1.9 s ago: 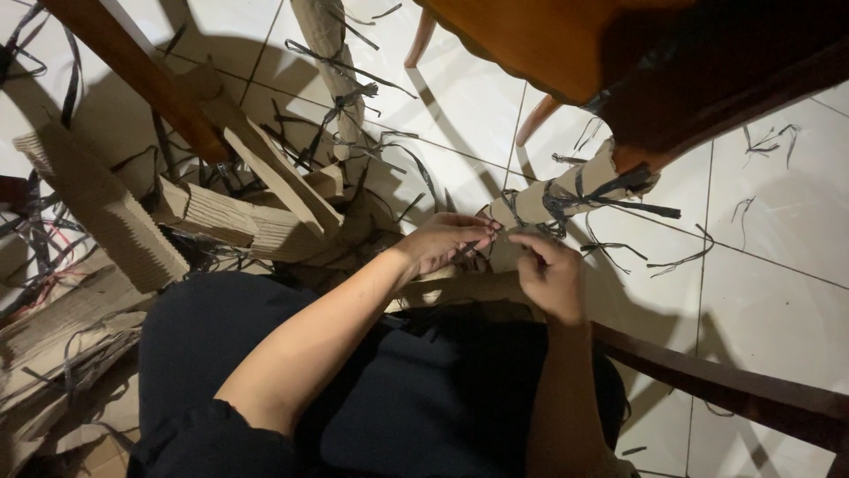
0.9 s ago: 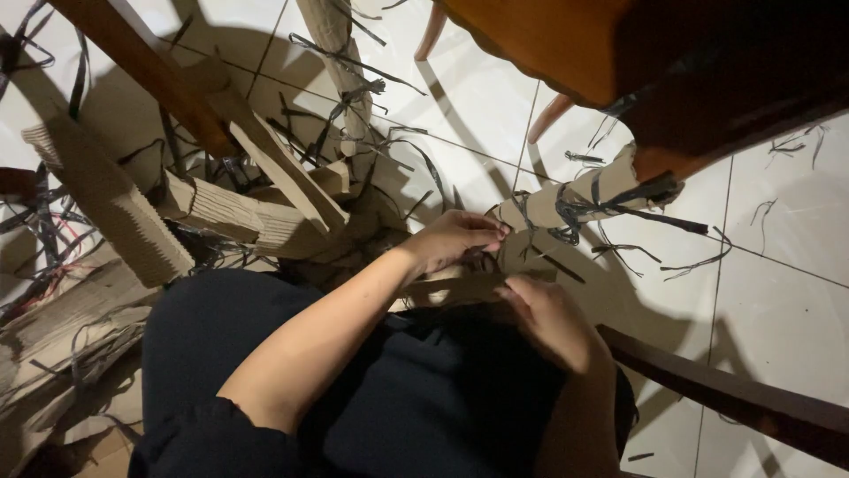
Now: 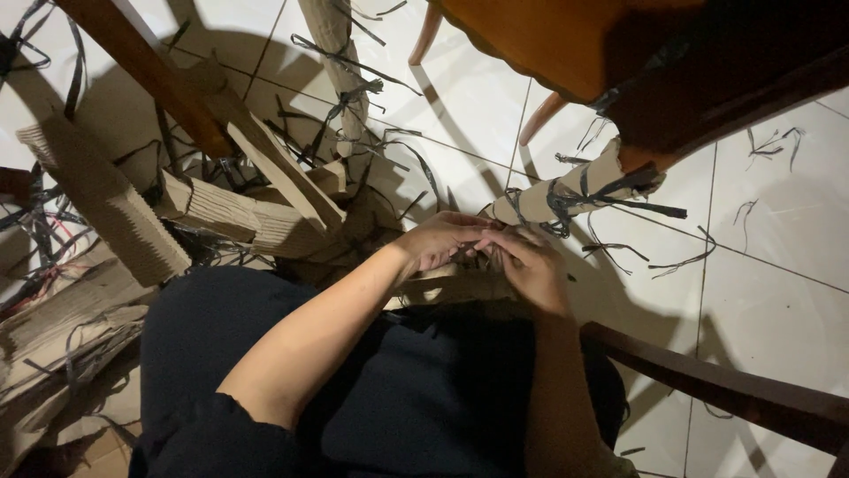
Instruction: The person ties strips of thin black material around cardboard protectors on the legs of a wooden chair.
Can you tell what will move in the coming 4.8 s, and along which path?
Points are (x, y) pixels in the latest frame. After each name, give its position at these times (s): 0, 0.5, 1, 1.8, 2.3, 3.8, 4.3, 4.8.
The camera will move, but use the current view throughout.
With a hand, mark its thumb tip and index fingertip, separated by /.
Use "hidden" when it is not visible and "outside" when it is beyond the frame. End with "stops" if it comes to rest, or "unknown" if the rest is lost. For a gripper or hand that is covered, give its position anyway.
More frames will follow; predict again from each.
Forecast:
left hand: (495, 228)/(494, 222) (499, 237)/(498, 225) (494, 238)/(494, 229) (487, 234)/(487, 228) (488, 236)/(488, 227) (480, 207)/(482, 207) (455, 278)/(452, 266) (433, 380)/(433, 355)
right hand: (501, 248)/(488, 236) (505, 234)/(496, 229) (490, 225)/(501, 230) (492, 230)/(502, 230) (495, 237)/(495, 229) (521, 236)/(526, 252) (485, 276)/(488, 269) (396, 281)/(397, 272)

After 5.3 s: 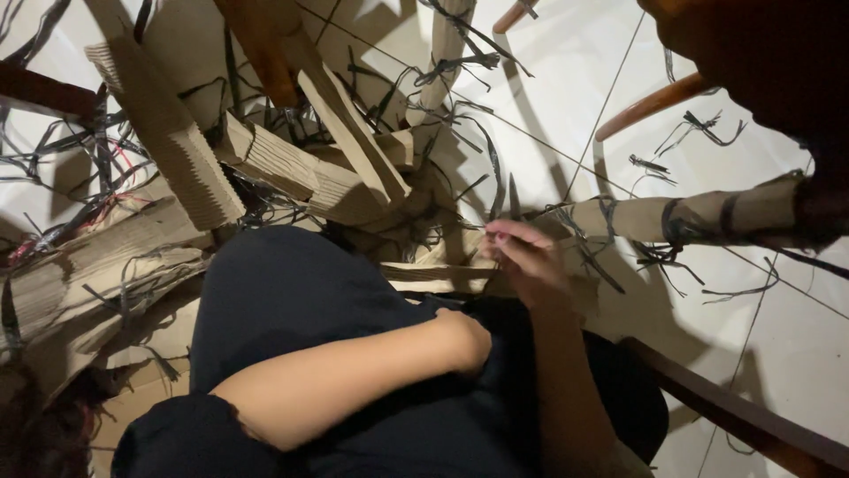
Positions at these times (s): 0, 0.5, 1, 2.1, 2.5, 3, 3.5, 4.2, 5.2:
thin black tie strip: (495, 239) (516, 244) (515, 237) (576, 233) (568, 247) (544, 240) (528, 241) (533, 245) (520, 235)
left hand: (476, 367)/(470, 347) (524, 242)/(521, 230) (513, 202)/(521, 201) (506, 196)/(510, 199) (519, 203)/(522, 165) (510, 228)/(522, 224) (529, 256)/(526, 247) (542, 244)/(535, 234) (517, 240)/(514, 231)
right hand: (498, 238)/(494, 225) (520, 253)/(521, 220) (521, 272)/(522, 248) (662, 258)/(663, 257) (585, 225)/(585, 232) (554, 236)/(558, 241) (524, 261)/(521, 254) (513, 268)/(510, 273) (522, 242)/(526, 246)

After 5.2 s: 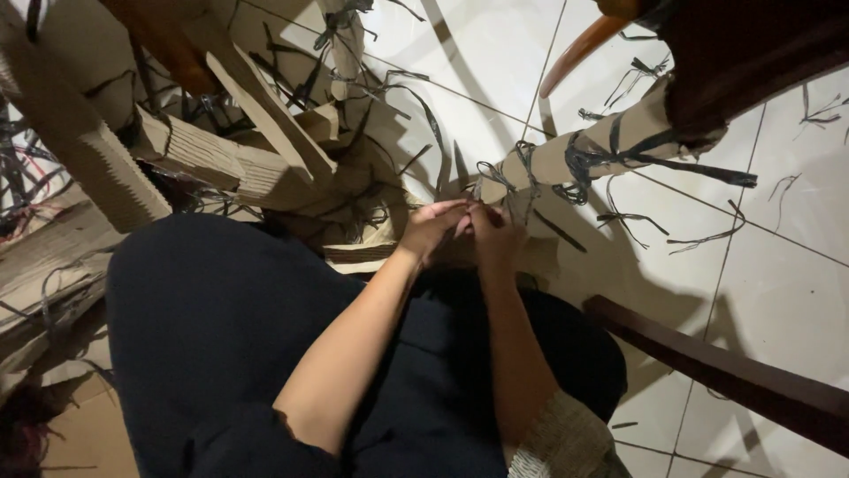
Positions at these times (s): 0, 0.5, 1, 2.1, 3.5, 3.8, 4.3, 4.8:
thin black tie strip: (471, 203) (478, 210) (472, 205) (475, 211) (489, 195) (492, 204) (490, 215) (488, 216)
left hand: (469, 208)/(467, 200) (474, 217)/(471, 207) (466, 210)/(469, 204) (454, 169)/(460, 182) (477, 166)/(479, 183) (489, 197)/(483, 192) (494, 205)/(489, 198) (491, 206)/(487, 197)
right hand: (471, 209)/(478, 214) (469, 221)/(479, 218) (472, 211)/(478, 211) (502, 218)/(500, 231) (503, 209)/(511, 220) (499, 229)/(510, 232) (490, 230)/(498, 233) (447, 263)/(457, 260)

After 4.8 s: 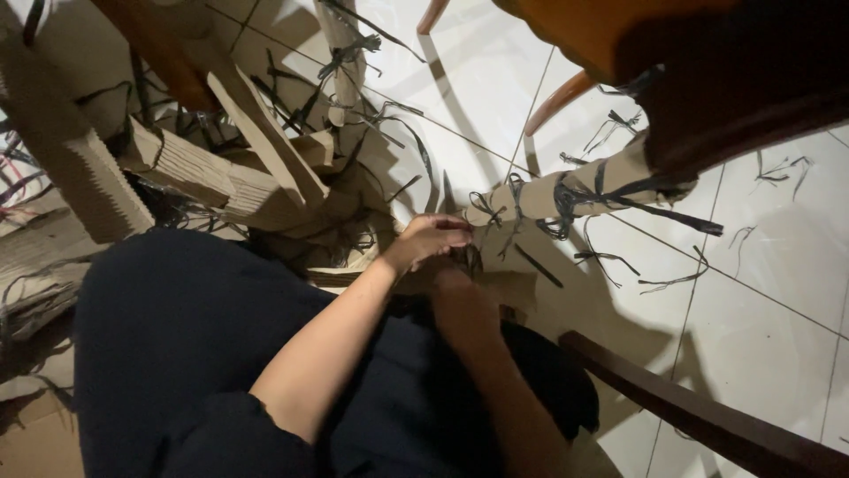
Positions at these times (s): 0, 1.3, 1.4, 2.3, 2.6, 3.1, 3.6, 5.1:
left hand: (472, 234)/(468, 224) (465, 232)/(465, 230) (466, 233)/(463, 230) (452, 236)/(456, 232) (458, 229)/(457, 237) (468, 229)/(465, 228) (467, 231)/(469, 228) (458, 197)/(462, 186)
right hand: (427, 286)/(436, 284) (464, 234)/(476, 239) (465, 232)/(478, 235) (468, 237)/(478, 247) (469, 239)/(482, 245) (452, 244)/(464, 233) (461, 251)/(473, 239) (542, 231)/(538, 228)

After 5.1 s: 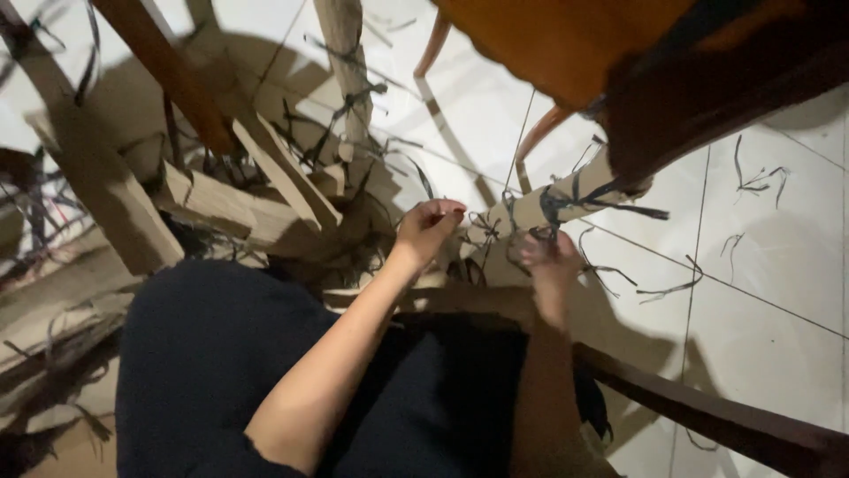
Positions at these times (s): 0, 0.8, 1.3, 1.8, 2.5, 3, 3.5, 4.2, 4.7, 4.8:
wooden side table with drawer: (643, 66) outside outside outside outside outside outside outside outside outside
left hand: (459, 213)/(462, 203) (501, 152)/(478, 20) (526, 183)/(530, 27) (544, 159)/(564, 38) (513, 117)/outside (472, 88)/outside (491, 212)/(472, 84) (492, 196)/(486, 205) stops
right hand: (538, 241)/(534, 239) (541, 190)/(560, 174) (568, 197)/(581, 197) (585, 204)/(596, 225) (526, 169)/(584, 223) (452, 150)/(517, 181) (514, 210)/(573, 162) (583, 149)/(592, 145) (590, 168)/(615, 171) (594, 174)/(619, 175)

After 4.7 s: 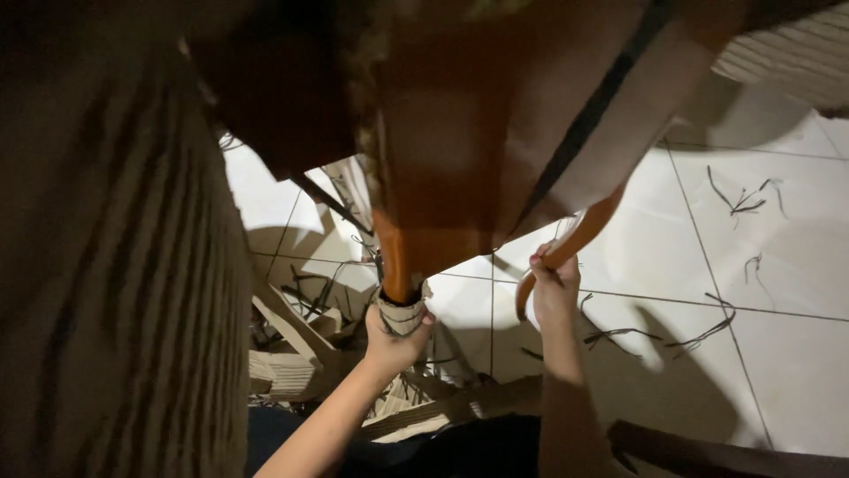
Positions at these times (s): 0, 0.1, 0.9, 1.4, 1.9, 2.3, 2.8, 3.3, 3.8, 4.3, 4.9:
wooden side table with drawer: (471, 126) (475, 125) (519, 124) (521, 126) (514, 142) (490, 151) (464, 174) (434, 244) (441, 260) (457, 303) (457, 303)
long corrugated cardboard strip: (448, 410) (448, 410) (448, 410) (448, 410) (448, 410) (448, 410) (448, 410) (448, 410) (448, 410) (444, 426) (433, 457)
left hand: (431, 313)/(429, 324) (430, 312)/(429, 321) (425, 295)/(419, 307) (411, 285)/(413, 289) (399, 248)/(397, 257) (376, 236)/(369, 243) (360, 260)/(353, 255) (349, 301)/(344, 297) (356, 282)/(348, 271) (412, 398)/(376, 360) (425, 459)/(424, 453)
right hand: (528, 256)/(548, 254) (533, 260)/(553, 256) (546, 280)/(571, 272) (544, 292)/(570, 285) (523, 310)/(549, 305) (498, 317)/(520, 306) (482, 332)/(504, 321) (490, 362)/(510, 354) (485, 389)/(501, 376) (470, 400)/(487, 401) (446, 453)/(458, 439)

